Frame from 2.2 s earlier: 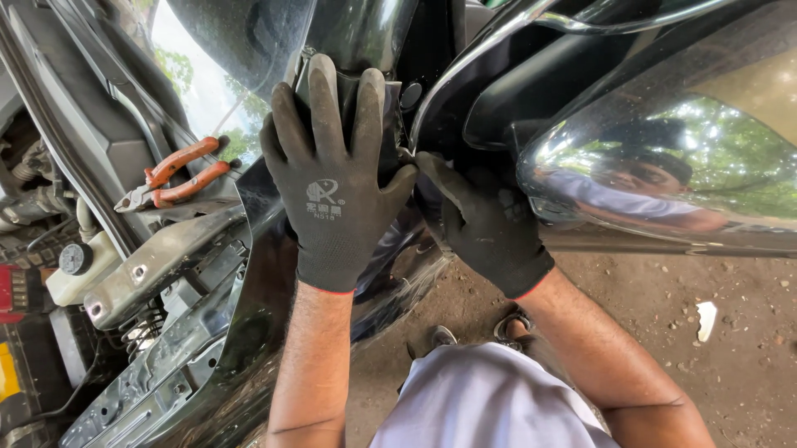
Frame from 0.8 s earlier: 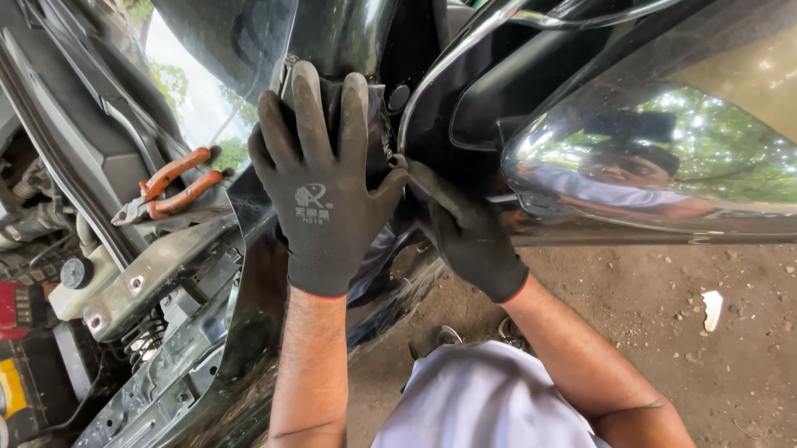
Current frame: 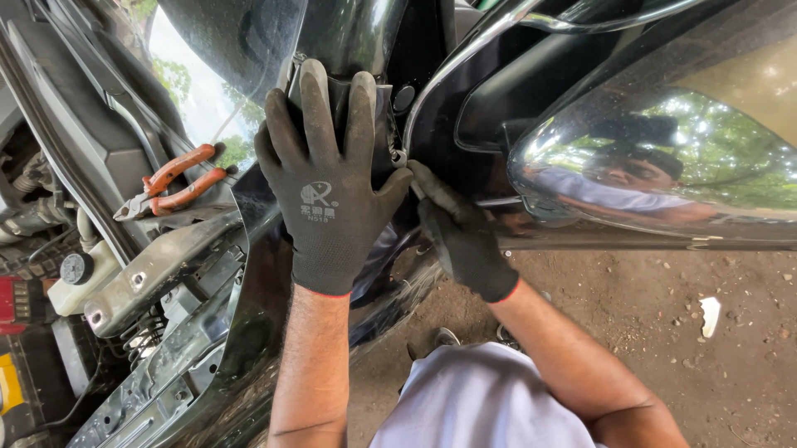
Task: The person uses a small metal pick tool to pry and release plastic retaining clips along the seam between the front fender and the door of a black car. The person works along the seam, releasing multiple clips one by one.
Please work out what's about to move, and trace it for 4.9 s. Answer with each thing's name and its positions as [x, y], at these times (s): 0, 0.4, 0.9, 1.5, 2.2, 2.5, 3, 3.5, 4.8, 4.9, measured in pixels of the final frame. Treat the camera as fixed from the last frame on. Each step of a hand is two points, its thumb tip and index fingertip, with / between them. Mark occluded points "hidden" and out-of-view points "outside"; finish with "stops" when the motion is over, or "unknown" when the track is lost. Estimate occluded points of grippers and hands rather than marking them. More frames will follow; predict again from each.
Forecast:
small metal wrench: [416, 187] [413, 171] [407, 167] [418, 189] [410, 166] [408, 168] [437, 147] [423, 157] [426, 163] [422, 170]
left hand: [409, 172]/[362, 79] [412, 176]/[364, 81] [414, 170]/[359, 82] [414, 175]/[366, 79] [417, 164]/[360, 82] [420, 166]/[360, 79] [406, 134]/[294, 59] [411, 123]/[293, 69] [411, 109]/[302, 81] [408, 108]/[304, 83]
right hand: [424, 213]/[412, 169] [442, 195]/[416, 156] [438, 205]/[409, 163] [426, 215]/[418, 167] [446, 200]/[411, 156] [434, 199]/[410, 163] [461, 191]/[453, 139] [457, 191]/[426, 154] [453, 186]/[413, 158] [438, 207]/[416, 165]

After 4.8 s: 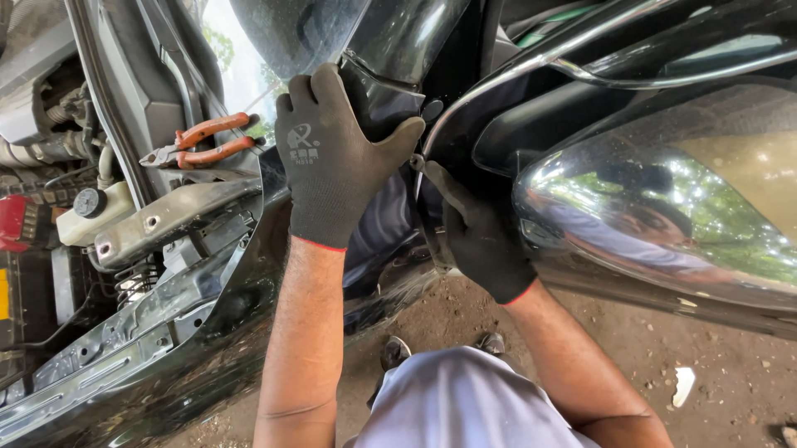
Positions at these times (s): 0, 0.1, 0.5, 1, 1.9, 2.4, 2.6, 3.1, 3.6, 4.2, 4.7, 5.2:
small metal wrench: [426, 172] [424, 181] [430, 174] [427, 172] [432, 175] [426, 173] [426, 171] [420, 195] [432, 166] [429, 172] [422, 182] [425, 173]
right hand: [447, 198]/[415, 164] [431, 218]/[420, 175] [452, 204]/[438, 164] [456, 205]/[433, 166] [456, 210]/[439, 168] [452, 204]/[426, 166] [454, 206]/[431, 164] [424, 232]/[426, 177] [455, 197]/[438, 162] [453, 201]/[433, 167] [427, 216]/[424, 177] [448, 195]/[429, 164]

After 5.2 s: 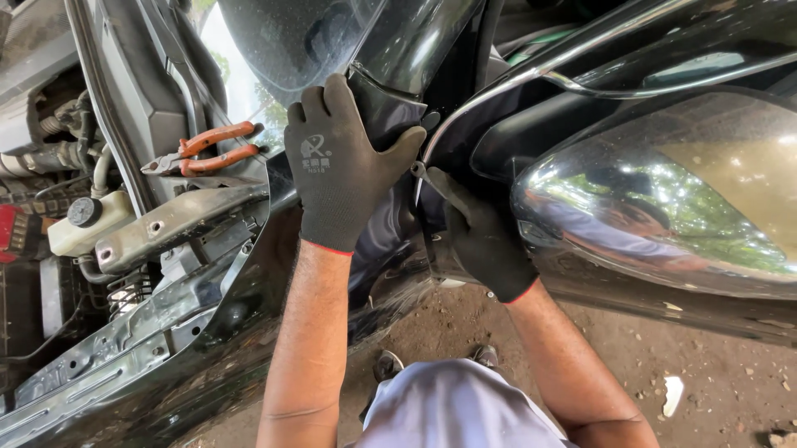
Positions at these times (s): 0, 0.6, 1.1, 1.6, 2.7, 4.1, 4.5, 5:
right hand: [449, 200]/[431, 169] [422, 220]/[429, 176] [454, 203]/[434, 169] [453, 214]/[428, 171] [427, 226]/[422, 182] [438, 208]/[420, 172] stops

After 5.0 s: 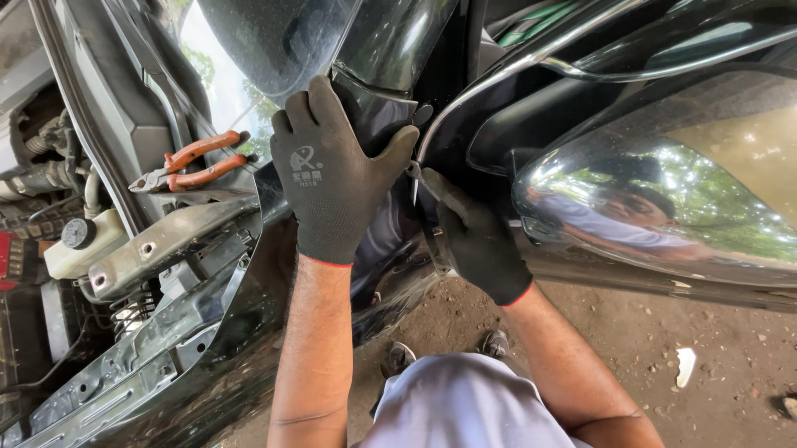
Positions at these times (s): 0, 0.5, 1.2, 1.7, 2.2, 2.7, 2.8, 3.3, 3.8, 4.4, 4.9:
right hand: [441, 207]/[425, 173] [440, 222]/[428, 179] [431, 214]/[415, 168] [413, 218]/[406, 176] [430, 217]/[437, 171] [443, 216]/[433, 171] [442, 215]/[432, 170] [447, 216]/[436, 170] [437, 219]/[433, 170] [435, 214]/[430, 178] [424, 206]/[415, 213]

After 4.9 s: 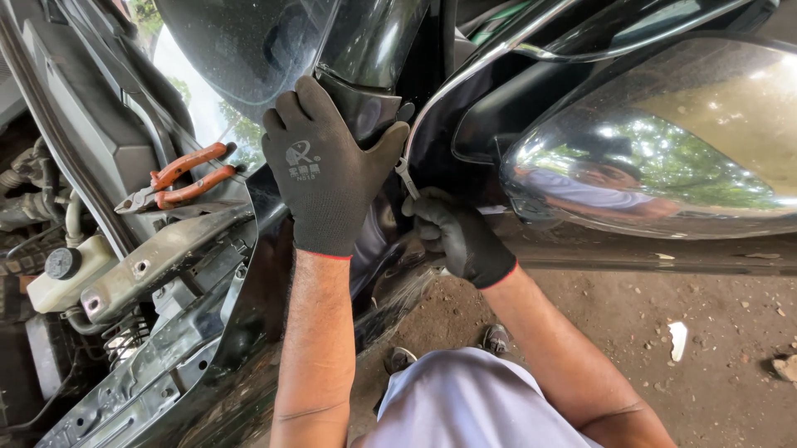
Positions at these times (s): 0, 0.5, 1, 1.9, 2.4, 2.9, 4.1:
small metal wrench: [411, 187] [430, 181] [422, 174] [419, 181] [425, 181] [424, 182] [412, 194]
right hand: [419, 204]/[411, 212] [441, 197]/[439, 177] [437, 215]/[435, 167] [428, 218]/[431, 179] [441, 224]/[437, 177] [445, 212]/[436, 175] [420, 211]/[412, 217]

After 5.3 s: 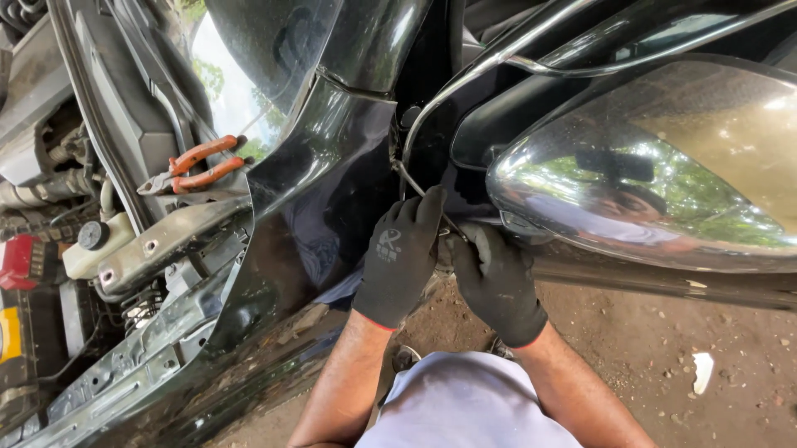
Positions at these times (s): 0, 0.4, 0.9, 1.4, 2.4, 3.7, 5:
right hand: [453, 242]/[456, 235] [451, 237]/[457, 235] [449, 236]/[454, 227] [448, 235]/[459, 245] [454, 233]/[445, 267] [444, 238]/[446, 250] [443, 238]/[442, 232]

